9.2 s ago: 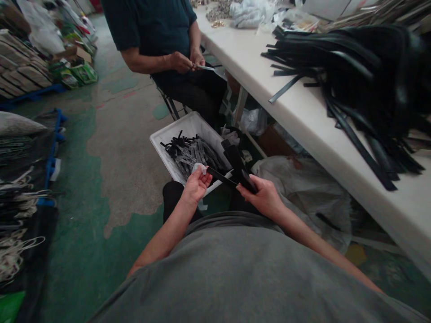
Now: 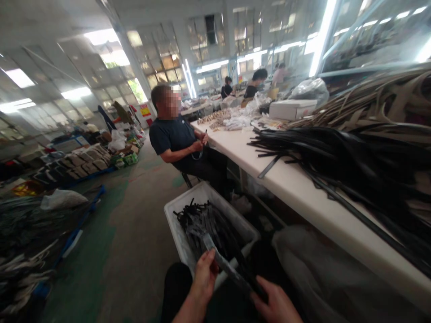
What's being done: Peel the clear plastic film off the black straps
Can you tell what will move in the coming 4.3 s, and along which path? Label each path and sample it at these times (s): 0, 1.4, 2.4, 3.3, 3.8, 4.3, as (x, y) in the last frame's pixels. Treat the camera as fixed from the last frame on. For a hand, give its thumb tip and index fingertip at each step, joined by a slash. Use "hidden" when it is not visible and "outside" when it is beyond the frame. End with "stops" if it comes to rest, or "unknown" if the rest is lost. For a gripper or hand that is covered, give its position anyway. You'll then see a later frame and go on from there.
bunch of black straps: (251, 278) (225, 271) (218, 263) (300, 287) (309, 302) (287, 257)
black strap: (232, 274) (227, 291) (223, 288) (203, 254) (194, 258) (254, 301)
clear plastic film sleeve: (219, 256) (214, 270) (218, 281) (214, 261) (212, 267) (248, 309)
left hand: (215, 249)/(213, 253) (209, 244)/(214, 248) (196, 237)/(197, 235) (186, 242)/(182, 235) (184, 246)/(183, 244) (257, 292)/(263, 291)
right hand: (248, 290)/(247, 290) (225, 288)/(228, 294) (218, 277)/(224, 286) (290, 289)/(290, 286) (300, 310)/(303, 313) (273, 274)/(267, 263)

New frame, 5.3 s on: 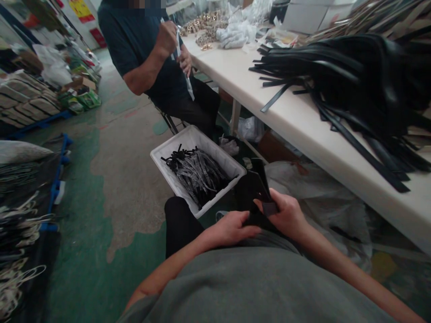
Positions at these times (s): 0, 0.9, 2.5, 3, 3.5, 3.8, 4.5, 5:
bunch of black straps: (264, 190) (256, 197) (328, 221) (339, 186) (250, 171) (229, 176) (219, 175) (213, 162)
black strap: (251, 215) (181, 160) hidden hidden hidden hidden hidden hidden
clear plastic film sleeve: (222, 215) (187, 164) hidden hidden hidden hidden hidden hidden
clear plastic film sleeve: hidden hidden hidden (308, 177) (245, 207) (218, 186) (212, 193) (214, 192)
left hand: (260, 233)/(258, 229) (164, 148)/(164, 147) (218, 208)/(214, 207) (226, 216)/(232, 221) unknown
right hand: (258, 200)/(266, 206) (259, 209)/(259, 213) (321, 214)/(316, 219) (313, 181)/(303, 184) (236, 192)/(242, 195) (223, 198)/(229, 201) (210, 190)/(222, 195) (205, 180)/(211, 184)

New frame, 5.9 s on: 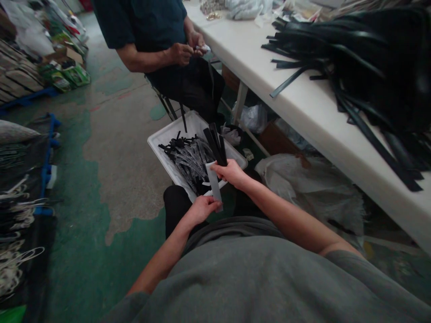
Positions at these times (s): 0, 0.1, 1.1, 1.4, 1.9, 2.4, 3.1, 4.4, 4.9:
bunch of black straps: (217, 148) (217, 151) (226, 186) (222, 188) (228, 177) (220, 178) (240, 181) (229, 193) (245, 207)
clear plastic film sleeve: (214, 184) (214, 185) (188, 177) (193, 178) (192, 177) (187, 172) (194, 171) (210, 181) (216, 189)
black strap: hidden hidden (209, 188) (211, 191) (215, 184) (215, 184) (229, 185) (220, 189) (233, 203)
left hand: (222, 203)/(220, 209) (221, 204)/(218, 208) (188, 171)/(190, 176) (195, 176)/(195, 178) (207, 178)/(209, 181) (205, 178)/(206, 182) (217, 176)/(219, 178) (229, 188)/(222, 191) (218, 194)/(219, 197)
right hand: (209, 167)/(213, 169) (209, 167)/(213, 171) (219, 202)/(223, 201) (217, 202)/(220, 201) (222, 191)/(227, 193) (218, 189)/(224, 194) (237, 190)/(244, 197) (231, 199)/(232, 199) (243, 215)/(251, 222)

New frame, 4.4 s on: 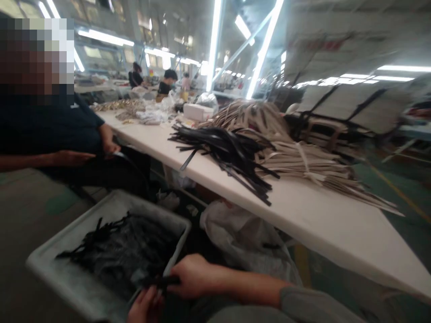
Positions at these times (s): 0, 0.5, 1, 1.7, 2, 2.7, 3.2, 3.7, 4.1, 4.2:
bunch of black straps: (168, 282) (187, 290) (189, 282) (182, 290) (172, 277) (164, 304) (211, 264) (163, 227) (195, 220) (205, 212)
clear plastic film sleeve: (140, 281) (155, 285) (118, 284) (137, 299) (144, 297) (144, 297) (147, 310) (169, 298) (174, 295) (181, 295)
black strap: (156, 284) (176, 294) (172, 299) (165, 299) (163, 296) (154, 308) (138, 309) (164, 278) (178, 259) (186, 258)
left hand: (165, 275)/(158, 286) (158, 290)/(160, 296) (155, 293)/(154, 292) (151, 300)/(147, 302) (158, 295)/(155, 292) (157, 295)/(155, 289) (68, 271)/(73, 263) (157, 284)/(165, 274) (181, 301)/(179, 299) (179, 308)/(180, 305)
right hand: (171, 290)/(175, 287) (186, 305)/(198, 309) (182, 302)/(194, 303) (178, 305)/(191, 305) (169, 297)/(177, 301) (164, 301)/(154, 306) (203, 291)/(206, 300) (149, 258)/(142, 260) (176, 247)/(172, 249) (188, 234)/(185, 235)

